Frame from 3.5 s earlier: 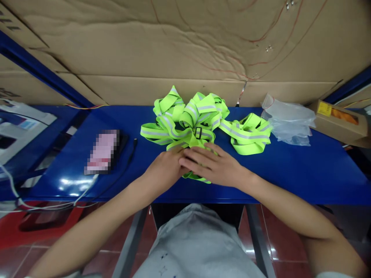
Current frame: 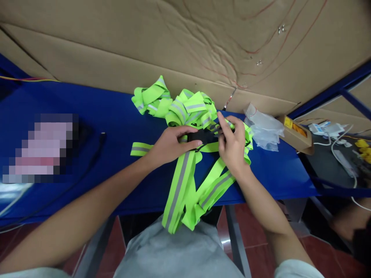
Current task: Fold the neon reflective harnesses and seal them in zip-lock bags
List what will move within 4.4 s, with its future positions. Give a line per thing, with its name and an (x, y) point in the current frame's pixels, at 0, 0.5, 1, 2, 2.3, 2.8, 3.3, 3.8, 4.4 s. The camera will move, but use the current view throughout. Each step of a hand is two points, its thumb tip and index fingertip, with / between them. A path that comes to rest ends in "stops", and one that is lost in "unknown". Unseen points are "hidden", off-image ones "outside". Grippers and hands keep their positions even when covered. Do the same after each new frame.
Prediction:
neon green reflective harness: (194, 174) (191, 175) (192, 174) (197, 167) (195, 166) (188, 167) (186, 158) (180, 167) (182, 159)
left hand: (202, 143)/(199, 134) (201, 142)/(202, 134) (195, 125)/(200, 116) (210, 148)/(210, 136) (206, 147)/(208, 135) (206, 157)/(207, 146) (202, 163)/(203, 151) (197, 153)/(203, 150) (203, 162)/(207, 162)
right hand: (223, 133)/(214, 112) (202, 144)/(197, 121) (206, 146)/(206, 150) (207, 136)/(191, 130) (203, 141)/(197, 126) (180, 128)/(195, 136) (181, 111)/(188, 110) (173, 145)/(170, 123) (180, 116)/(193, 133)

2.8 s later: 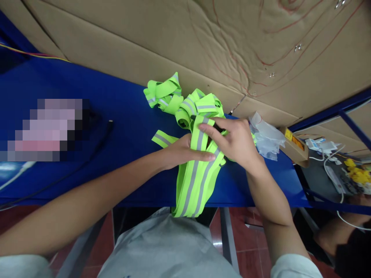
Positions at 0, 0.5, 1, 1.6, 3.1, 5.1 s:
neon green reflective harness: (197, 166) (197, 157) (190, 165) (195, 157) (202, 154) (209, 164)
left hand: (216, 159)/(216, 148) (212, 164)/(212, 153) (209, 154)/(213, 152) (214, 163)/(215, 164) (214, 170)/(220, 165) (229, 198)/(246, 196)
right hand: (197, 127)/(207, 137) (201, 111)/(204, 111) (185, 143)/(184, 121) (205, 117)/(208, 134) (205, 114)/(202, 132) (196, 122)/(189, 108)

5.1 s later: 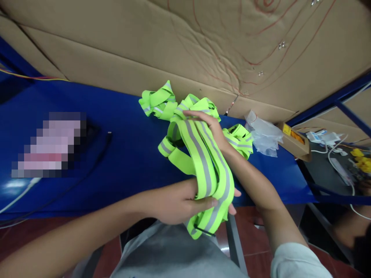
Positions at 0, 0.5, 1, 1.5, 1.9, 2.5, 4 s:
neon green reflective harness: (203, 166) (198, 181) (184, 178) (189, 176) (194, 179) (192, 176) (182, 176)
left hand: (223, 198)/(241, 195) (210, 215)/(222, 209) (169, 150)/(158, 139) (192, 155)/(196, 134) (199, 145)/(203, 137) (200, 144)/(200, 124) (204, 162)/(206, 156)
right hand: (189, 126)/(181, 113) (199, 157)/(186, 135) (196, 152)/(185, 140) (204, 146)/(195, 141) (212, 140)/(210, 125) (215, 132)/(203, 136) (193, 140)/(191, 136)

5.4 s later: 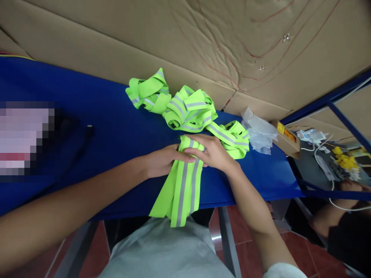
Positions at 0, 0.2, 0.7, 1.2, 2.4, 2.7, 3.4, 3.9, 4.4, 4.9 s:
neon green reflective harness: (184, 178) (184, 182) (172, 184) (170, 188) (175, 184) (173, 183) (172, 182) (171, 183) (180, 178) (190, 172)
left hand: (199, 164)/(204, 160) (202, 170)/(209, 166) (198, 173)/(203, 173) (200, 171)/(203, 171) (197, 176)/(203, 172) (193, 180)/(200, 176) (196, 180)/(198, 178) (195, 171)/(198, 168) (198, 174)/(199, 170) (199, 177)/(204, 167)
right hand: (185, 150)/(182, 139) (191, 137)/(191, 135) (193, 129)/(189, 136) (187, 142)/(180, 136) (190, 137)/(181, 134) (191, 138)/(185, 137) (191, 136)/(189, 141) (181, 155)/(180, 131) (189, 142)/(183, 129) (204, 130)/(195, 132)

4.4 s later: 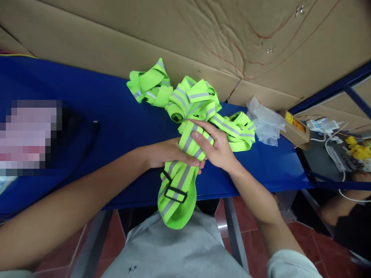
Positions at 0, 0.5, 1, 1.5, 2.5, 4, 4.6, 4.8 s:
neon green reflective harness: (184, 170) (194, 163) (186, 152) (190, 154) (187, 163) (198, 149) (196, 150) (194, 143)
right hand: (192, 133)/(186, 121) (207, 121)/(198, 124) (202, 127)/(200, 119) (208, 118)/(197, 120) (186, 148)/(188, 122) (203, 124)/(196, 126) (202, 124)/(201, 128) (189, 145)/(190, 127)

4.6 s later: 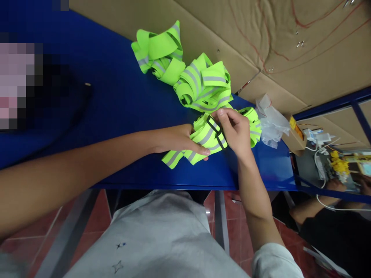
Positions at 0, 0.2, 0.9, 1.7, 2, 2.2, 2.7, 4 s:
neon green reflective harness: (204, 139) (203, 131) (216, 121) (216, 113) (214, 114) (214, 112) (214, 111) (216, 128)
left hand: (213, 156)/(212, 150) (212, 151)/(211, 149) (217, 117)/(198, 138) (217, 126)/(211, 111) (214, 125)/(209, 112) (215, 122)/(212, 111) (212, 119)/(211, 110) (220, 131)/(219, 118)
right hand: (217, 111)/(212, 117) (199, 133)/(200, 113) (228, 104)/(213, 103) (224, 108)/(215, 97) (210, 117)/(208, 98) (214, 116)/(205, 97) (219, 117)/(201, 100) (225, 118)/(218, 112)

